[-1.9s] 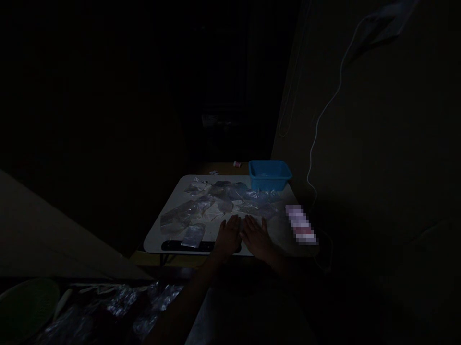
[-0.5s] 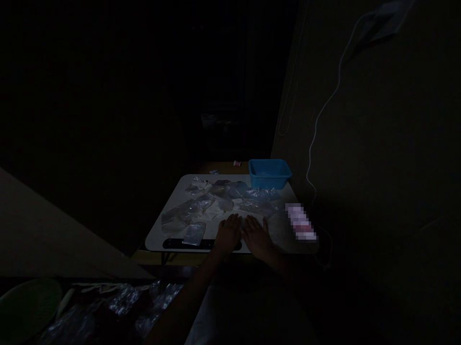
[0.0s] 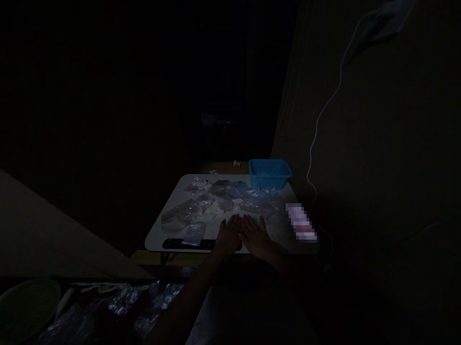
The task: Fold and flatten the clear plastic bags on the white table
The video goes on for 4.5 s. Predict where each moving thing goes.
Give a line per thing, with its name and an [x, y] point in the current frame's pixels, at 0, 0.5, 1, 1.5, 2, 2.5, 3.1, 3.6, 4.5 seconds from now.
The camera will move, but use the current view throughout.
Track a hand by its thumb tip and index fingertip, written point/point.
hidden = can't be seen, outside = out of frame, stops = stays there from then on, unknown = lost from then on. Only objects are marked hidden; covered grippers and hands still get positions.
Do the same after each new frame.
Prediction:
small folded clear plastic bag: [241, 226] [247, 226] [248, 223] [250, 219] [243, 227] stops
left hand: [239, 234]/[243, 220] [242, 231]/[243, 219] [241, 230]/[239, 215] [227, 219]/[229, 212] [228, 222]/[232, 217] [240, 233]/[242, 218] stops
right hand: [239, 234]/[239, 220] [252, 227]/[251, 222] [250, 222]/[244, 216] [252, 217]/[249, 216] [243, 237]/[245, 224] [243, 234]/[244, 220] unknown

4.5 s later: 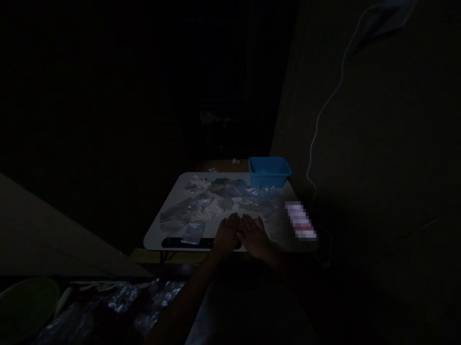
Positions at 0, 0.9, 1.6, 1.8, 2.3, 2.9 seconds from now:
left hand: [238, 232]/[240, 218] [239, 228]/[240, 217] [238, 228]/[239, 218] [236, 223]/[238, 215] [233, 223]/[236, 223] [230, 222]/[231, 225]
right hand: [238, 233]/[239, 219] [246, 230]/[250, 218] [252, 229]/[245, 225] [253, 227]/[248, 228] [248, 220]/[244, 216] [245, 220]/[245, 221]

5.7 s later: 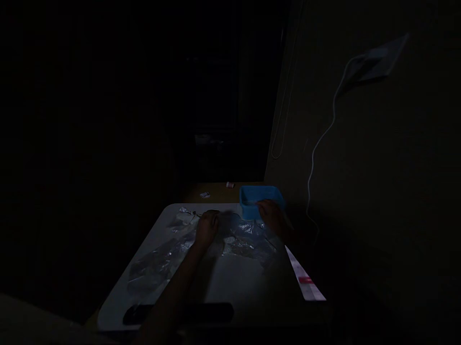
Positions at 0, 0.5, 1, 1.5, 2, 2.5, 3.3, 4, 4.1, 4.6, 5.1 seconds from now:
large clear plastic bag: [229, 224] [243, 248] [234, 267] [232, 274] [238, 279] [234, 266] [237, 280] [234, 284] [239, 280] [242, 266] [251, 268]
left hand: [217, 218]/[221, 213] [226, 267]/[232, 262] [223, 270]/[229, 266] [223, 275]/[227, 262] [226, 278]/[227, 286] [222, 274]/[222, 272] [215, 273]/[215, 274] [218, 285]/[220, 274] [220, 285]/[220, 274] unknown
right hand: [260, 206]/[254, 205] [263, 257]/[262, 261] [239, 269]/[234, 272] [237, 290]/[229, 264] [244, 262]/[242, 248] [246, 266]/[243, 261] [257, 281]/[248, 272] [248, 281]/[244, 284] [254, 269]/[248, 267] [252, 240]/[243, 234] [245, 237]/[243, 233]

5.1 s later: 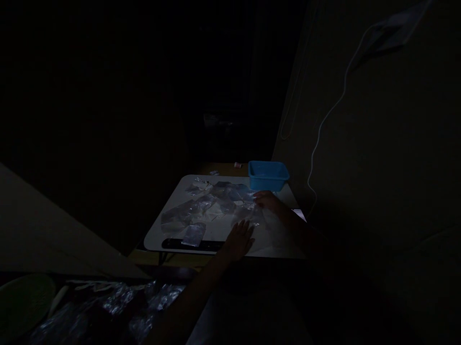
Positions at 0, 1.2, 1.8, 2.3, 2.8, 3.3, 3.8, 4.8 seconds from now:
large clear plastic bag: [255, 222] [260, 234] [252, 236] [249, 234] [249, 229] [246, 222] [253, 233] [257, 236]
left hand: [254, 239]/[254, 227] [247, 244]/[250, 230] [251, 247]/[249, 227] [240, 228]/[241, 223] [243, 219]/[246, 216] [233, 199]/[233, 189] [251, 240]/[250, 227] [250, 241]/[249, 227]
right hand: [251, 200]/[250, 197] [283, 222]/[281, 217] [258, 239]/[250, 231] [257, 240]/[251, 231] [257, 241]/[250, 231] [257, 240]/[250, 230] [262, 231]/[255, 224] [262, 215]/[259, 215]

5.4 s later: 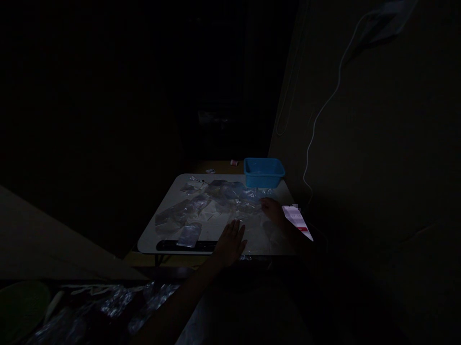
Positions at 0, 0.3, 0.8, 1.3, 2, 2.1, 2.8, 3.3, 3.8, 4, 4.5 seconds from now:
left hand: [246, 241]/[245, 227] [246, 241]/[245, 227] [246, 239]/[245, 225] [231, 230]/[234, 222] [231, 236]/[233, 226] [231, 236]/[233, 226] [234, 232]/[236, 221] [250, 234]/[249, 227] [247, 233]/[249, 226] [248, 233]/[249, 226] [249, 231]/[250, 221]
right hand: [263, 206]/[258, 201] [260, 202]/[257, 200] [256, 234]/[247, 229] [256, 237]/[248, 230] [280, 227]/[272, 227] [275, 228]/[269, 227] [259, 241]/[251, 231] [271, 241]/[264, 236] [271, 257]/[270, 243] [271, 258]/[268, 245] [272, 255]/[267, 250]

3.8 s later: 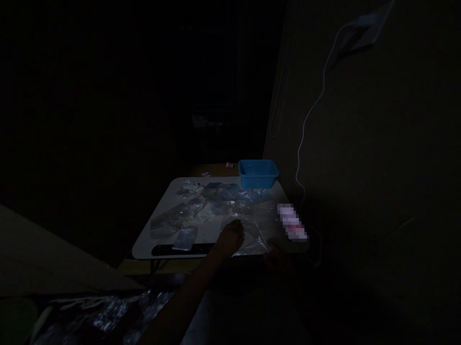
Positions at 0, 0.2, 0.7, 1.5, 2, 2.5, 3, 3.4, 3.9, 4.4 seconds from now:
right hand: [267, 257]/[266, 243] [268, 258]/[264, 245] [268, 255]/[263, 250] [261, 244]/[253, 236] [260, 237]/[252, 234] [259, 238]/[252, 237] [259, 236]/[249, 231] [262, 243]/[252, 239] stops

